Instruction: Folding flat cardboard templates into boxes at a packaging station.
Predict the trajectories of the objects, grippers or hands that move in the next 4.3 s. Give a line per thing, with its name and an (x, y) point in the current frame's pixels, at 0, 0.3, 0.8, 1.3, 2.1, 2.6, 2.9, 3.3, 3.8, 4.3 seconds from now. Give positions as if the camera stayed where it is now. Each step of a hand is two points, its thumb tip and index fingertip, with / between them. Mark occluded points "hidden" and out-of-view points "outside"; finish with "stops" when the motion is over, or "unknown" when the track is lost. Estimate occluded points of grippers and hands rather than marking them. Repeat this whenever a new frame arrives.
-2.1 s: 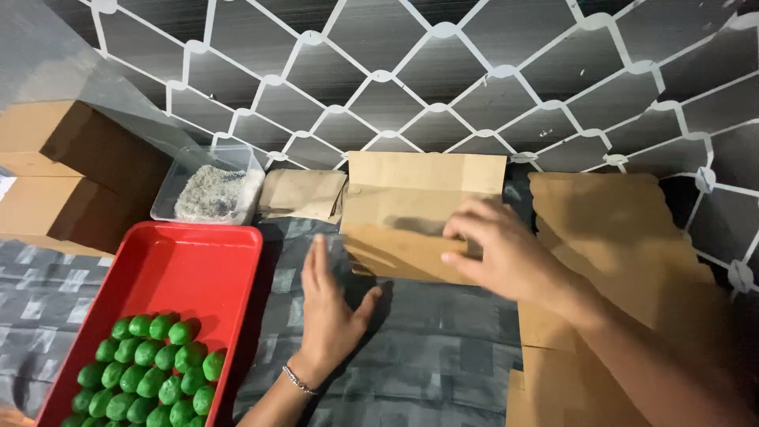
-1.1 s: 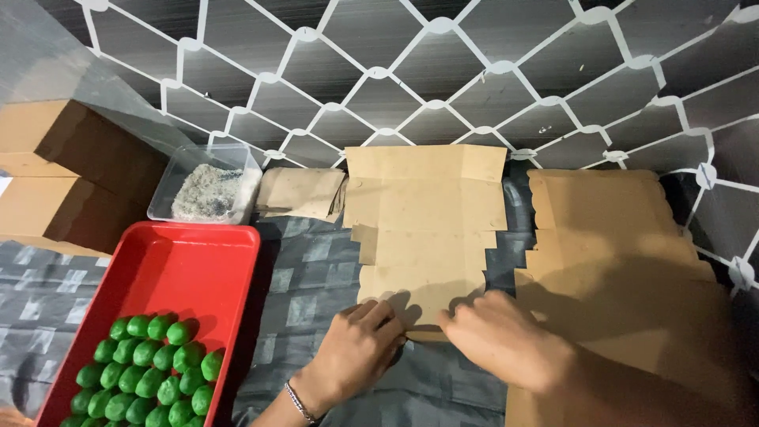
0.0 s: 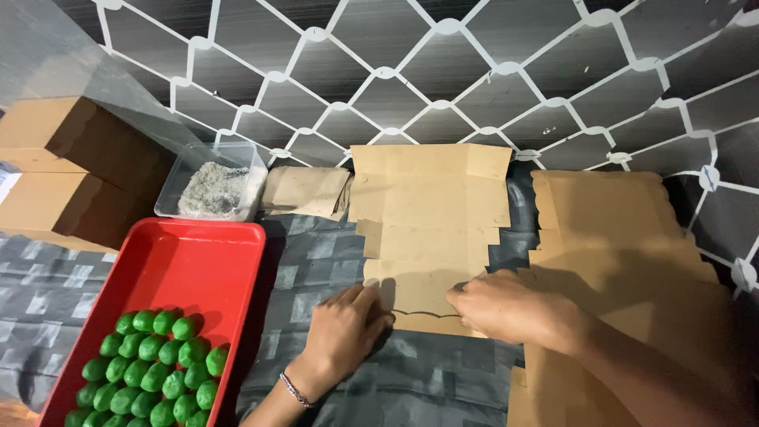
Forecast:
left hand: (387, 318)/(372, 312) (388, 317)/(366, 309) (386, 319)/(371, 283) (411, 334)/(418, 320) (414, 323)/(395, 322) (404, 318)/(399, 310) (403, 312)/(394, 309) (407, 322)/(399, 322) (392, 325)/(385, 309) (367, 307)/(363, 306)
right hand: (470, 315)/(477, 314) (473, 318)/(478, 312) (445, 323)/(469, 317) stops

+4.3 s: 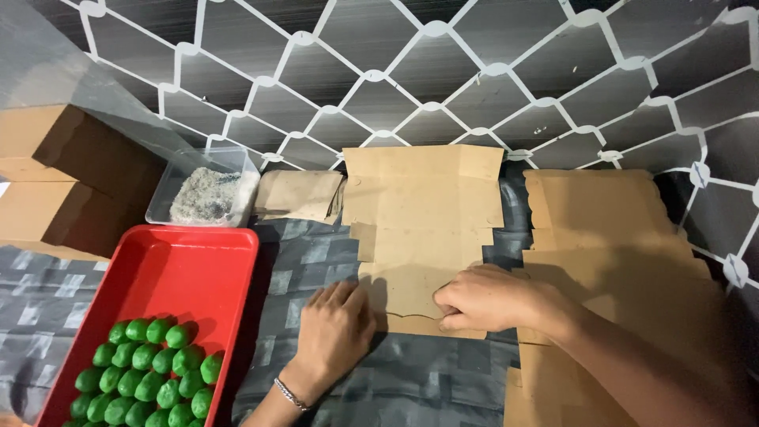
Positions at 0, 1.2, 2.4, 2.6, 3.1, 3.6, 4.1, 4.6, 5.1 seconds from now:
left hand: (364, 311)/(360, 309) (395, 322)/(371, 316) (395, 320)/(369, 315) (397, 320)/(370, 313) (396, 320)/(371, 313) (396, 320)/(371, 314) (396, 320)/(370, 313) (432, 369)/(435, 328) (421, 338)/(427, 336)
right hand: (443, 325)/(468, 313) (443, 325)/(468, 313) (441, 340)/(463, 317) (429, 335)/(462, 321) (444, 332)/(465, 311) (464, 337)/(478, 313) (451, 340)/(478, 321) (462, 337)/(474, 317) (461, 340)/(474, 316)

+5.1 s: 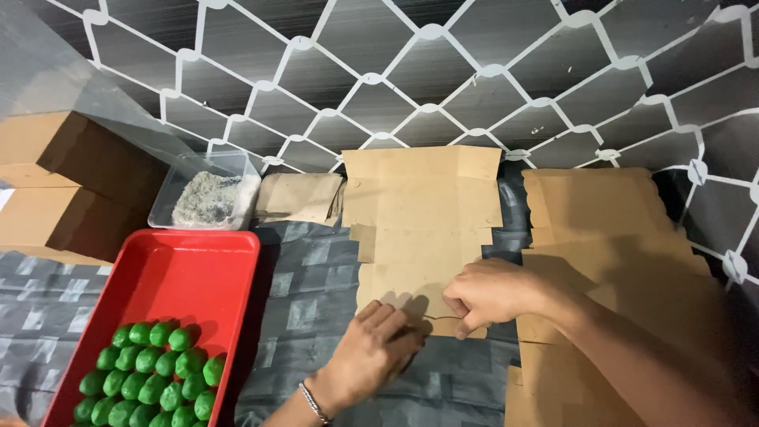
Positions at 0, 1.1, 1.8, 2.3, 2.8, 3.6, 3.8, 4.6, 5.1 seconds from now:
left hand: (421, 339)/(426, 337) (399, 312)/(391, 314) (396, 314)/(357, 255) (406, 325)/(395, 269) (381, 319)/(384, 268) (392, 317)/(386, 268) stops
right hand: (461, 340)/(473, 317) (461, 339)/(474, 316) (460, 338)/(475, 315) (460, 338)/(475, 317) (459, 338)/(475, 316) (431, 334)/(459, 318) (421, 331)/(458, 314) (435, 334)/(462, 311) (466, 342)/(474, 305)

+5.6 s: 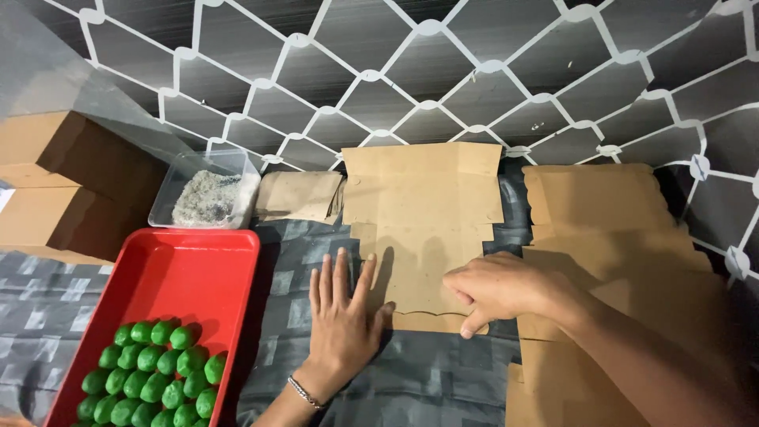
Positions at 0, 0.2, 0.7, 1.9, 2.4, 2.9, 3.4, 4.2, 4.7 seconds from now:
left hand: (388, 305)/(372, 257) (403, 311)/(383, 260) (394, 307)/(362, 250) (396, 315)/(361, 251) (396, 314)/(362, 250) (395, 315)/(361, 250) (398, 312)/(370, 252) (401, 310)/(382, 258) (402, 313)/(413, 297)
right hand: (469, 339)/(475, 301) (468, 339)/(474, 301) (469, 339)/(476, 302) (454, 330)/(477, 300) (443, 328)/(469, 297) (449, 337)/(470, 297) (441, 327)/(469, 302) (429, 330)/(443, 297) (434, 314)/(437, 288)

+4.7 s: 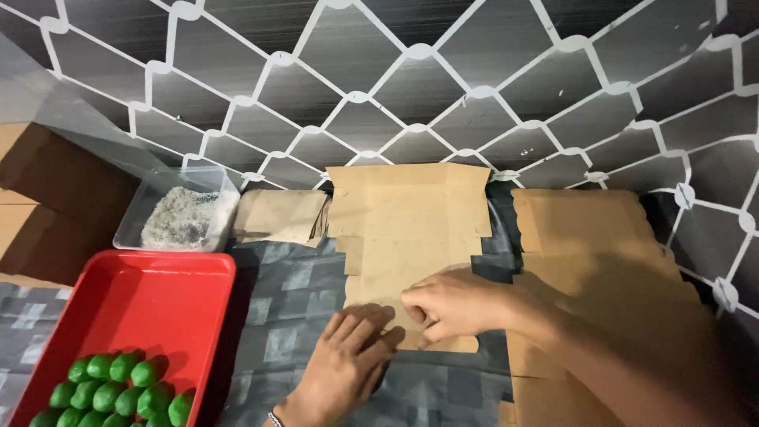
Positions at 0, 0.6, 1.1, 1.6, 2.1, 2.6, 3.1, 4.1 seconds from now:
left hand: (391, 350)/(402, 332) (382, 349)/(401, 328) (378, 343)/(396, 324) (384, 335)/(351, 281) (359, 322)/(326, 274) (379, 338)/(343, 275) (347, 337)/(340, 277) (357, 332)/(343, 278)
right hand: (424, 347)/(427, 319) (409, 349)/(427, 319) (431, 354)/(429, 318) (447, 354)/(432, 325) (446, 355)/(432, 325) (446, 356)/(431, 326) (446, 356)/(430, 326) (423, 346)/(427, 315)

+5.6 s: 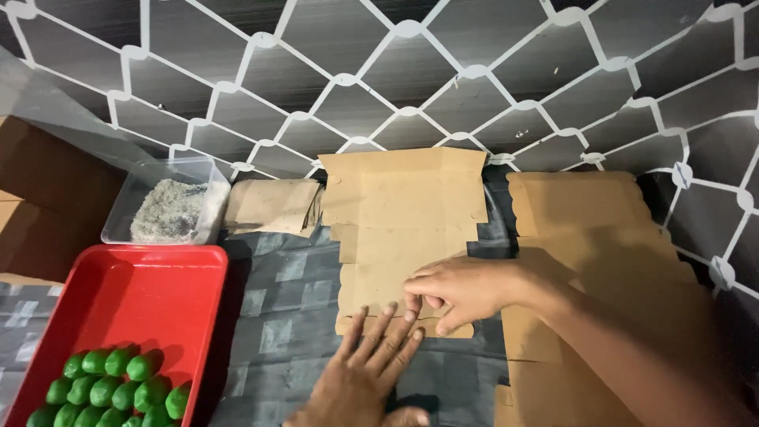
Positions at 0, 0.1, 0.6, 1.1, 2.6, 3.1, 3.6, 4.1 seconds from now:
left hand: (430, 422)/(424, 332) (422, 397)/(409, 313) (411, 380)/(388, 296) (399, 368)/(375, 287) (393, 368)/(375, 292) (388, 353)/(375, 292) (354, 317)/(350, 273) (343, 313)/(337, 273)
right hand: (443, 329)/(419, 315) (444, 330)/(421, 311) (446, 329)/(423, 309) (444, 330)/(424, 309) (444, 327)/(423, 309) (445, 326)/(426, 311) (407, 336)/(429, 306) (424, 330)/(432, 303)

